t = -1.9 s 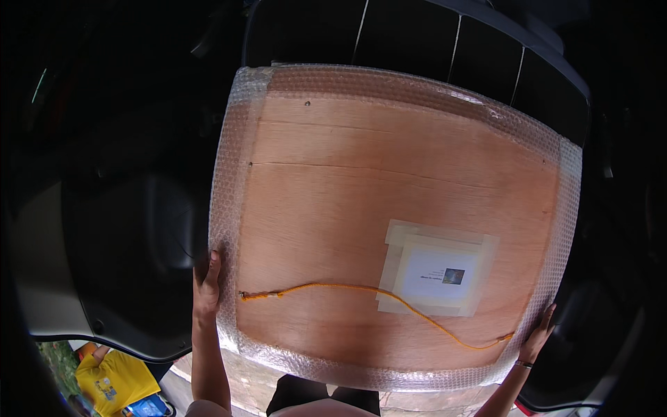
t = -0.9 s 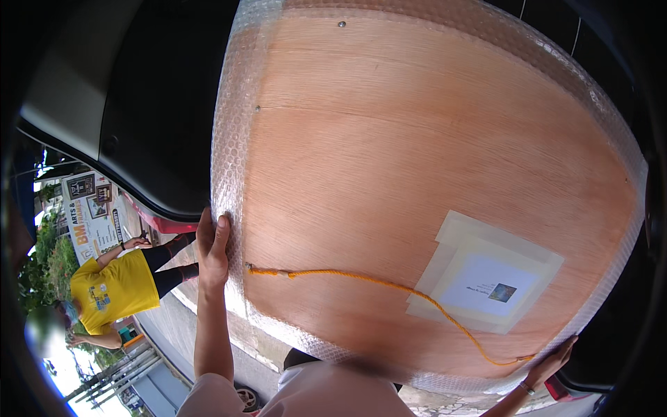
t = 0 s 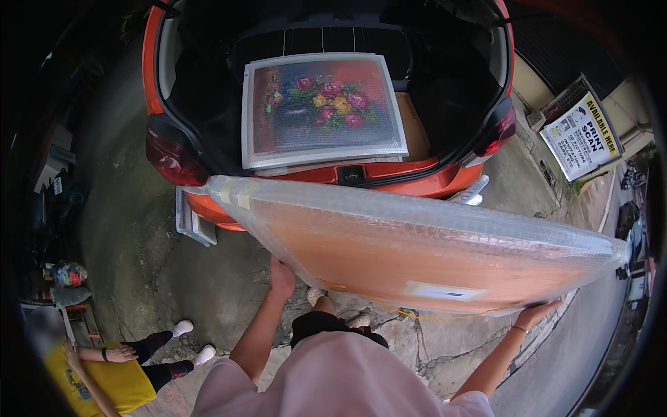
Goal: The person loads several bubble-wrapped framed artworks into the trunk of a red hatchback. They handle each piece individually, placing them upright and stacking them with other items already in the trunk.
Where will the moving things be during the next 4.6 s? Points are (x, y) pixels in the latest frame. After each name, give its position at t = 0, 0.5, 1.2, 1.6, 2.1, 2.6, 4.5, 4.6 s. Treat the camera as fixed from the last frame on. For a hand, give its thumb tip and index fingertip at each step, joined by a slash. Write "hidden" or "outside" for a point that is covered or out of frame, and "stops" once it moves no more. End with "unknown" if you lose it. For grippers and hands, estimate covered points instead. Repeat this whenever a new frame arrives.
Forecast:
bubble-wrapped lake landscape painting: (417, 250) (510, 395) (491, 337) (492, 322) (477, 317) (472, 332) (439, 388) (437, 391)
left hand: (271, 247)/(286, 242) (410, 317)/(403, 326) (347, 305)/(347, 307) (331, 348)/(322, 336) (336, 370)/(317, 351) (336, 373)/(317, 354) (334, 350)/(326, 333) (330, 352)/(323, 335)

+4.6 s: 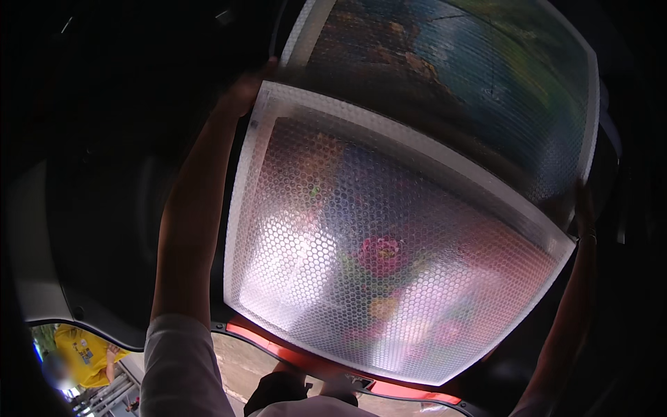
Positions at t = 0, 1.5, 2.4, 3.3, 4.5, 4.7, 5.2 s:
bubble-wrapped lake landscape painting: (453, 68) (344, 205) stops
bubble-wrapped cherry blossom painting: (203, 66) (203, 66) (203, 66) (227, 169) (143, 244) (122, 272) (136, 296)
left hand: (278, 58)/(282, 72) (299, 392)/(295, 384) (203, 357)/(206, 354) (155, 233)/(154, 216) (96, 291)/(94, 284) (85, 330)/(86, 318) (91, 362)/(90, 353)
right hand: (579, 182)/(582, 178) (413, 375)/(425, 367) (191, 322)/(198, 308) (150, 246)/(158, 233) (180, 284)/(188, 287) (188, 291)/(194, 296) (195, 328)/(199, 323)

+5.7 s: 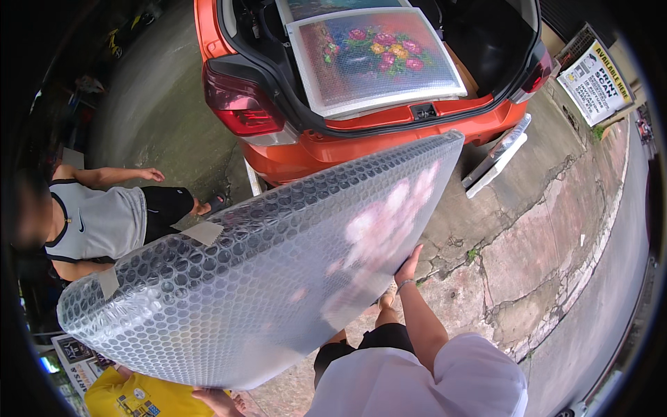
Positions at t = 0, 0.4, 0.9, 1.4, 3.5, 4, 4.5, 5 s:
bubble-wrapped cherry blossom painting: (302, 271) (450, 316) (523, 321) (510, 259) (367, 2) (343, 0) (339, 11) (339, 2)
left hand: (185, 383)/(190, 363) (291, 302)/(319, 304) (406, 298)/(402, 301) (410, 239)/(399, 229) (297, 26)/(291, 45) (279, 9)/(271, 17) (282, 17)/(272, 28) (289, 23)/(281, 33)
right hand: (422, 245)/(404, 239) (526, 265)/(515, 252) (602, 277)/(591, 260) (584, 296)/(583, 289) (446, 10)/(450, 18) outside (397, 2)/(403, 9) (394, 7)/(399, 9)

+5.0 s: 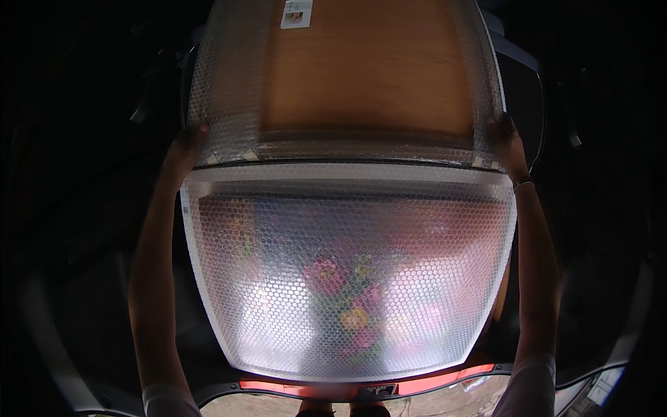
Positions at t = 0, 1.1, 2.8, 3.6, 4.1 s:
bubble-wrapped cherry blossom painting: (349, 73) (345, 141) stops
left hand: (202, 122)/(198, 127) (340, 342)/(330, 324) outside outside outside
right hand: (490, 119)/(496, 121) (440, 313)/(457, 292) unknown

